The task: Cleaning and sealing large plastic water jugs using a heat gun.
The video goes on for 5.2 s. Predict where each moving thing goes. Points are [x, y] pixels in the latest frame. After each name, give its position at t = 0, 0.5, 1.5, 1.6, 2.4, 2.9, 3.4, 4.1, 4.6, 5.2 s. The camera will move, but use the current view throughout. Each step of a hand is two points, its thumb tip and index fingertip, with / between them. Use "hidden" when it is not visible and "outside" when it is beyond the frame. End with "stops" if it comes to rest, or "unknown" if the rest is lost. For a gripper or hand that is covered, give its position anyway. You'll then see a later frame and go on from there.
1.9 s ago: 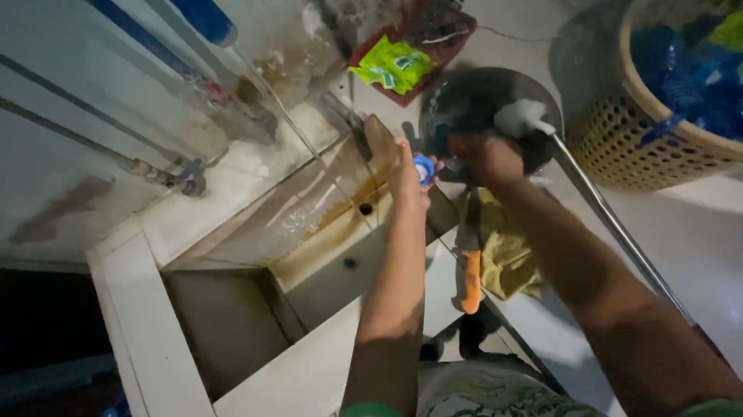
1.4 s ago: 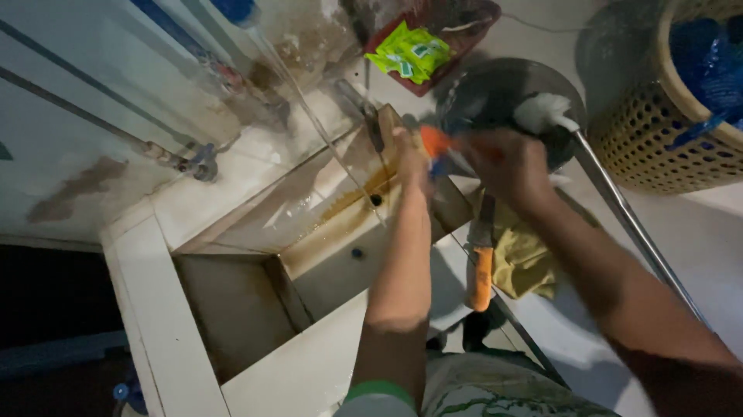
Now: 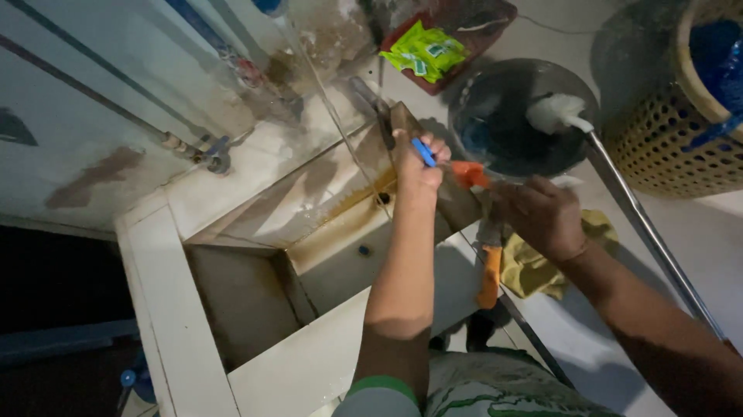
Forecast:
blue bottle cap: [424, 152] [434, 154] [467, 104] [489, 110] [459, 129] [440, 141] [429, 152] [433, 161] [449, 194] [436, 170]
orange scrub brush: [478, 178] [476, 175] [526, 150] [512, 160] [566, 154] stops
white and green toothbrush: hidden hidden hidden hidden hidden [496, 129] [465, 160] [443, 178] [468, 182] [461, 172]
left hand: [396, 128]/[419, 134] [404, 132]/[429, 135] [490, 100]/[478, 101] [495, 106]/[489, 98] [506, 74]/[503, 77] [425, 121]/[449, 113] [388, 131]/[445, 126] [395, 144]/[442, 143] [422, 139]/[439, 154] [400, 148]/[456, 154]
right hand: [500, 199]/[499, 189] [497, 197]/[496, 182] [542, 151]/[542, 141] [538, 151]/[540, 145] [510, 115]/[501, 111] [516, 156]/[525, 146] [496, 179]/[493, 171] [471, 198]/[473, 198] [500, 184]/[490, 173] [501, 195]/[501, 204]

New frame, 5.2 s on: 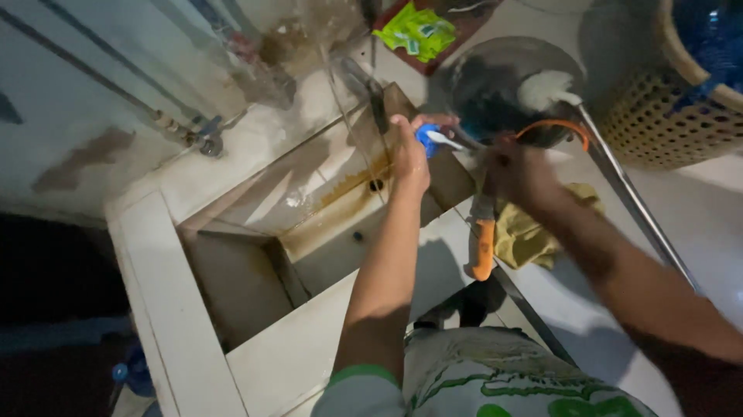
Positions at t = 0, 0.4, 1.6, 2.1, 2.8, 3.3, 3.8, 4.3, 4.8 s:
blue bottle cap: [426, 139] [436, 131] [372, 147] [348, 144] [371, 145] [356, 159] [361, 157] [366, 155] [366, 165]
white and green toothbrush: [450, 142] [445, 150] hidden [502, 99] stops
left hand: [391, 116]/[446, 123] [395, 116]/[434, 117] [347, 130]/[365, 129] [329, 135]/[336, 131] [356, 134]/[364, 122] [352, 162]/[341, 150] [359, 164]/[357, 159] [357, 162]/[356, 154] [357, 166]/[348, 160]
right hand: [489, 162]/[489, 172] [477, 172]/[477, 169] [499, 99]/[499, 104] [348, 134]/[351, 138] [377, 135]/[372, 131] [364, 133]/[345, 147] [346, 155]/[341, 156] [376, 151]/[368, 152] [376, 154]/[366, 158]

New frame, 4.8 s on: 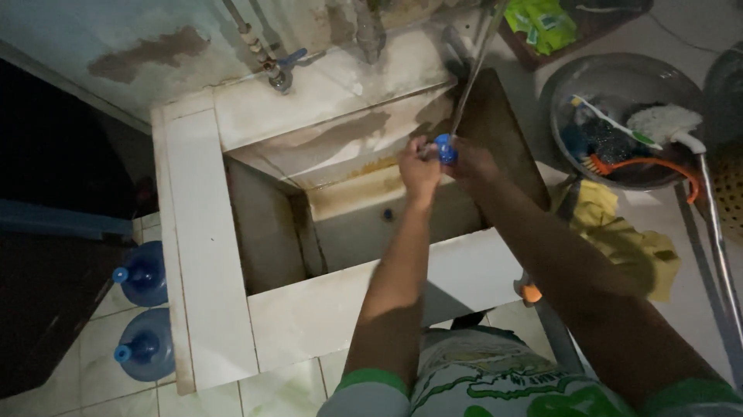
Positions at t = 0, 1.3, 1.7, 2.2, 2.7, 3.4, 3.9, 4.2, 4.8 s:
blue bottle cap: [445, 149] [437, 150] [437, 138] [438, 120] [436, 146] [456, 121] [443, 128] [442, 132] [614, 211]
left hand: [437, 148]/[429, 139] [427, 147]/[432, 149] [430, 154]/[428, 148] [435, 148]/[436, 136] [438, 150]/[430, 142] [450, 130]/[447, 130] [437, 133]/[438, 124] [442, 144]/[438, 134] [511, 146]/[506, 144]
right hand: [459, 141]/[445, 141] [449, 147]/[440, 142] [431, 137]/[425, 135] [425, 121]/[424, 112] [433, 127]/[427, 132] [445, 126]/[447, 114] [442, 135]/[446, 111] [441, 139]/[448, 120] [477, 166]/[478, 153]

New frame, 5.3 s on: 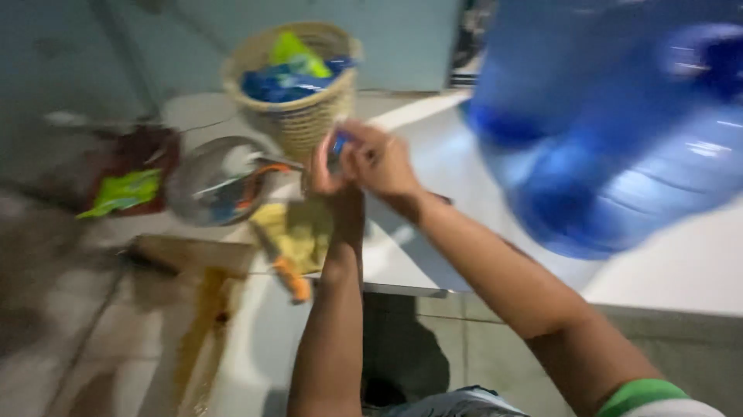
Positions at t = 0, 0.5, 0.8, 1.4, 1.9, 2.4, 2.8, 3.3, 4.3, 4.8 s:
blue bottle cap: [339, 144] outside outside outside outside outside outside outside outside outside
large blue water jug: [621, 162] [621, 162] [696, 164] outside outside outside outside outside outside outside
left hand: [348, 145]/[335, 133] [722, 103]/outside outside outside outside outside outside outside outside outside
right hand: [356, 151]/[345, 129] outside outside outside outside outside outside outside outside outside

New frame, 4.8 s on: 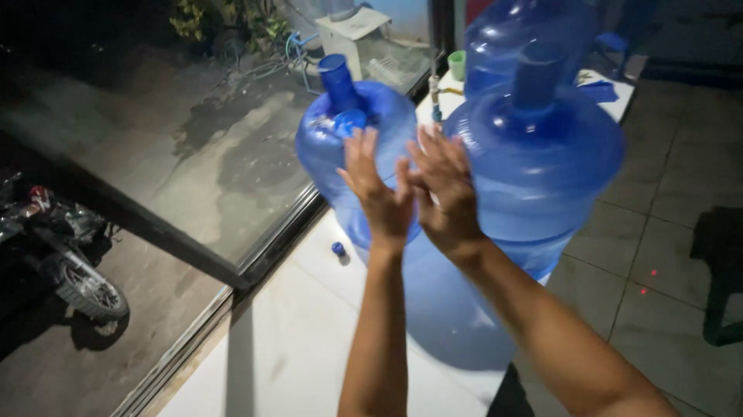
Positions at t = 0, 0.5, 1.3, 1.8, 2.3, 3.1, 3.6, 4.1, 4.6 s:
blue bottle cap: hidden [729, 115] [620, 136] [591, 142] [594, 122] [603, 47] [595, 42] [623, 21] hidden
left hand: [404, 159]/[371, 131] [610, 177]/[608, 152] [588, 140]/[586, 128] [586, 148]/[575, 140] [627, 52]/outside [577, 74]/[580, 48] [566, 75]/[578, 50] [639, 56]/[659, 25] [630, 72]/[633, 64]
right hand: [416, 172]/[413, 143] [646, 183]/[638, 159] [597, 137]/[583, 130] [588, 146]/[579, 146] [657, 19]/[669, 2] [573, 56]/[575, 46] [573, 57]/[578, 46] [626, 54]/[637, 43] [631, 77]/[627, 74]

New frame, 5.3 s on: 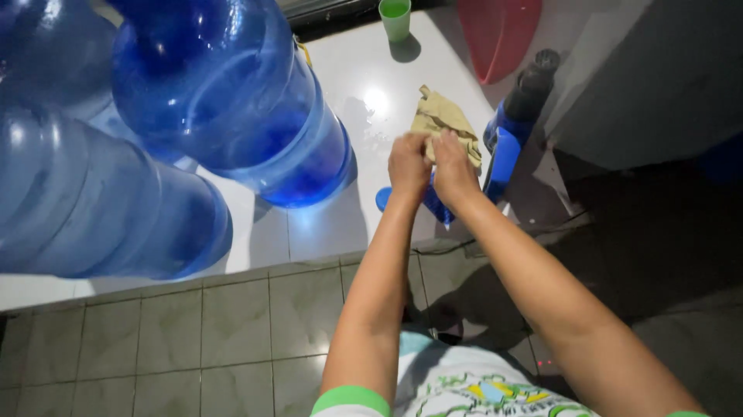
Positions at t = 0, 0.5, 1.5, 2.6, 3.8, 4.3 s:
blue plastic shrink seal: [438, 203] [438, 203] [439, 184] [334, 167] outside outside
left hand: [422, 152]/[427, 143] [446, 121]/[445, 99] [423, 178]/[420, 174] [331, 179]/[320, 175] outside outside
right hand: [439, 159]/[434, 142] [426, 131]/[434, 101] [437, 196]/[434, 194] [368, 167]/[371, 164] outside outside

